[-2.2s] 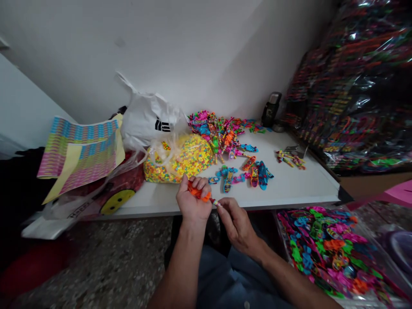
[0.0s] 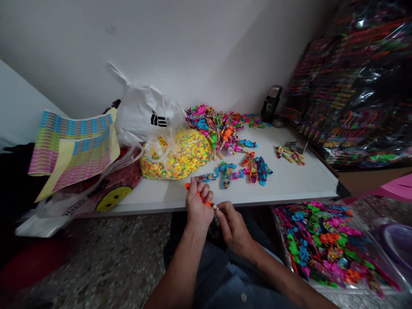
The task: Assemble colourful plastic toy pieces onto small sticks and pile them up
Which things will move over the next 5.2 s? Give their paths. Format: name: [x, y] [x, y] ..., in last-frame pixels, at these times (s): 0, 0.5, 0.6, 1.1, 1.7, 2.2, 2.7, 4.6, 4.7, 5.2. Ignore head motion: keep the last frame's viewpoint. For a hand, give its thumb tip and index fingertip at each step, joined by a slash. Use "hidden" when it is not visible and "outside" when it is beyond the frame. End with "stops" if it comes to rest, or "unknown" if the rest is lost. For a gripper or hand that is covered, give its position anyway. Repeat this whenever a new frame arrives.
orange plastic toy piece: [200, 196] [218, 132] hidden hidden hidden hidden hidden hidden hidden hidden
small patterned stick: [215, 207] [228, 138] hidden hidden hidden hidden hidden hidden hidden hidden
blue plastic toy piece: [207, 177] [207, 177] [207, 177] [197, 163] [195, 187] [203, 194] [203, 196] [206, 124] stops
small yellow patterned stick: hidden hidden hidden [285, 150] [234, 189] [216, 201] [216, 201] hidden hidden hidden
left hand: [194, 178]/[197, 183] [203, 175]/[199, 165] [205, 181]/[209, 169] [201, 169]/[196, 166] [182, 169]/[188, 176] [187, 173]/[193, 181] [188, 175]/[194, 183] [216, 173]/[211, 172] [218, 172]/[213, 170] [227, 177]/[225, 169]
right hand: [217, 215]/[215, 214] [227, 142]/[227, 140] [226, 127]/[230, 118] [288, 152]/[289, 153] [242, 192]/[238, 192] [219, 210]/[216, 206] [221, 207]/[218, 211] [264, 131]/[265, 131] [276, 146]/[280, 144] [283, 153]/[285, 150]

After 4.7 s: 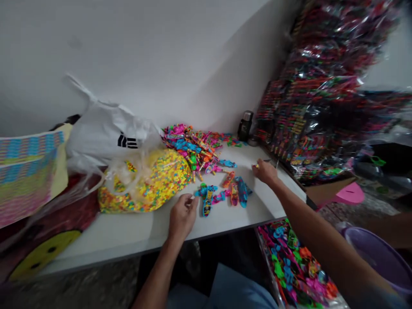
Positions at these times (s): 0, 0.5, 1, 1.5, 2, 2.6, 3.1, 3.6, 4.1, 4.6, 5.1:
blue toy skateboard piece: [207, 203] [205, 201] [213, 217] [192, 224] [170, 235] [185, 238] [180, 238] [188, 216] hidden hidden hidden
small yellow patterned stick: hidden [263, 174] [225, 208] [214, 228] [202, 239] [203, 245] [198, 249] [203, 226] hidden hidden hidden
small patterned stick: hidden [243, 171] [243, 171] [243, 171] [243, 171] [243, 171] [243, 171] [243, 171] [245, 170] [246, 168] [256, 188]
left hand: [198, 200]/[193, 197] [208, 205]/[206, 196] [208, 228]/[217, 219] [192, 212]/[204, 211] [159, 216]/[162, 218] [172, 218]/[174, 218] [175, 220]/[175, 222] [182, 201]/[185, 203] [196, 199]/[190, 196] [204, 191]/[196, 188] [207, 194]/[208, 192]
right hand: [253, 168]/[256, 166] [259, 175]/[261, 171] [220, 208]/[220, 211] [210, 227]/[210, 227] [205, 248]/[199, 236] [203, 255]/[197, 243] [205, 261]/[196, 248] [208, 232]/[202, 221] [234, 156]/[234, 151] [247, 172]/[244, 168] [260, 189]/[261, 191]

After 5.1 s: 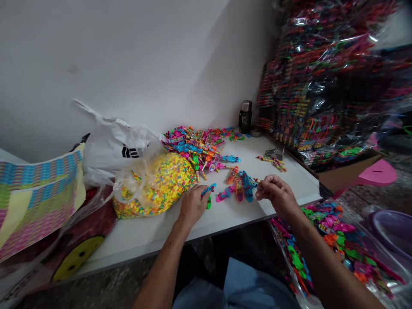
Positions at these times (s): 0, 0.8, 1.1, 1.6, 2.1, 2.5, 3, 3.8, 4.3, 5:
blue plastic toy piece: [208, 190] [185, 228] [166, 240] [174, 241] [178, 243] [185, 236] hidden hidden hidden hidden
small patterned stick: [257, 182] [199, 232] [192, 242] [186, 251] [186, 252] [198, 245] hidden hidden hidden hidden
green plastic toy piece: [209, 202] [209, 202] [209, 202] [209, 202] [209, 202] [209, 202] [209, 202] [205, 195] [186, 204] [179, 226]
small pink patterned stick: hidden hidden hidden hidden hidden hidden hidden hidden [260, 159] [204, 236]
left hand: [209, 192]/[211, 190] [180, 216]/[181, 215] [141, 227]/[149, 231] [146, 229]/[153, 238] [154, 228]/[162, 235] [166, 220]/[176, 228] [193, 190]/[190, 188] [205, 200]/[202, 196] [192, 204]/[190, 199] [167, 212]/[169, 217]
right hand: [261, 182]/[264, 183] [201, 227]/[198, 225] [197, 249]/[192, 242] [192, 263]/[180, 255] [198, 264]/[182, 257] [207, 256]/[192, 249] [200, 155]/[202, 143] [261, 161]/[262, 160] [261, 159]/[261, 159] [206, 240]/[202, 238]

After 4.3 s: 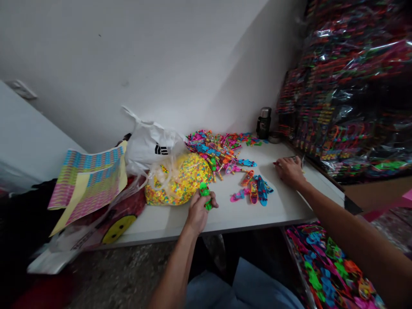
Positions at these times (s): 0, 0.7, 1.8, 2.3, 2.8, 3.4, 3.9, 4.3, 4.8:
green plastic toy piece: [205, 196] [198, 214] [198, 222] [201, 225] hidden hidden hidden hidden hidden
small pink patterned stick: [277, 164] [219, 225] [215, 229] [217, 234] hidden hidden hidden hidden hidden
pink and blue toy piece: [239, 196] [239, 196] [239, 196] [239, 196] [239, 196] [233, 192] [221, 210] [213, 215] [203, 220]
small patterned stick: hidden [285, 182] [285, 182] [285, 182] [285, 182] [285, 176] [237, 204] [228, 214] [217, 232]
left hand: [210, 196]/[209, 192] [189, 200]/[190, 204] [190, 207]/[194, 210] [195, 210]/[198, 215] [219, 184]/[217, 180] [235, 196]/[232, 196] [228, 206]/[225, 202] [212, 199]/[211, 200] [187, 202]/[196, 205]
right hand: [278, 164]/[278, 164] [220, 228]/[217, 226] [217, 237]/[215, 234] [221, 241]/[217, 237] [239, 158]/[242, 153] [285, 179]/[285, 180] [238, 203]/[238, 214] [227, 214]/[227, 228] [221, 238]/[218, 242]

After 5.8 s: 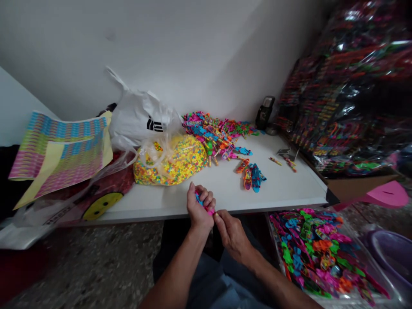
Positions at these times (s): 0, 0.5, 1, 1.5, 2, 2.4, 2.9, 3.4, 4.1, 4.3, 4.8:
orange toy skateboard piece: [247, 179] [247, 179] [248, 172] [217, 181] [227, 207] [211, 197] [195, 202] [200, 204] [202, 202] [203, 199] [226, 134]
small yellow-green patterned stick: [275, 160] [275, 160] [276, 160] [259, 185] [233, 187] [222, 199] [211, 212] [213, 214] [216, 212] [219, 211] hidden
left hand: [193, 181]/[203, 188] [222, 179]/[220, 179] [256, 179]/[251, 177] [221, 178]/[223, 175] [235, 196]/[237, 207] [212, 182]/[216, 190] [181, 183]/[188, 191] [186, 184]/[193, 195] [200, 183]/[201, 195] [204, 181]/[204, 193] [217, 171]/[212, 169]
right hand: [218, 218]/[216, 222] [255, 140]/[258, 136] [279, 161]/[278, 162] [264, 190]/[257, 190] [239, 190]/[236, 189] [225, 192]/[224, 198] [214, 221]/[211, 218] [215, 220]/[213, 220] [218, 219]/[215, 218] [220, 216]/[218, 217] [236, 148]/[240, 141]

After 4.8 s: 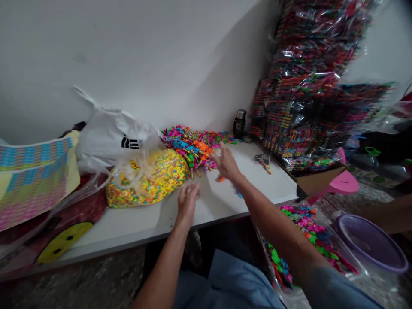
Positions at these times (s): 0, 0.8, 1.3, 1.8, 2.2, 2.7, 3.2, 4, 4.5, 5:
orange and green toy piece: [221, 178] [203, 196] [189, 208] [189, 211] [191, 214] [193, 215] [208, 168] hidden hidden hidden
small pink patterned stick: hidden hidden [267, 168] [207, 213] [203, 219] [205, 221] [218, 175] hidden hidden hidden
blue plastic toy piece: [236, 180] [236, 180] [236, 180] [236, 180] [236, 180] [236, 180] [236, 180] [235, 178] [232, 172] [202, 194]
small pink patterned stick: hidden hidden hidden hidden hidden hidden hidden [265, 163] [272, 169] [230, 206]
left hand: [197, 185]/[193, 184] [202, 182]/[205, 183] [179, 188]/[184, 197] [173, 192]/[178, 200] [174, 194]/[180, 202] [178, 193]/[185, 203] [192, 182]/[192, 179] [243, 182]/[230, 181] [233, 173]/[230, 173] [199, 183]/[206, 186]
right hand: [213, 161]/[217, 155] [214, 196]/[211, 197] [268, 169]/[270, 171] [212, 223]/[205, 212] [209, 230]/[202, 217] [209, 229]/[202, 218] [215, 173]/[210, 178] [266, 164]/[265, 166] [271, 171]/[268, 170] [231, 212]/[226, 208]

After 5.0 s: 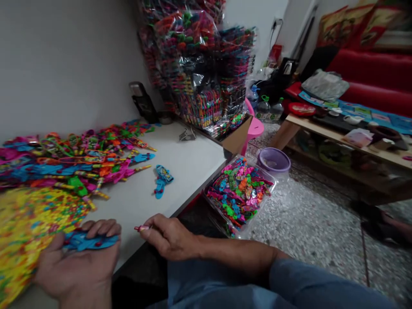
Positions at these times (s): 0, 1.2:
blue plastic toy piece: [90, 241] [90, 286]
small pink patterned stick: [142, 228] [128, 270]
left hand: [65, 235]/[86, 230] [75, 264]/[85, 271]
right hand: [142, 237]/[140, 232] [130, 280]/[132, 276]

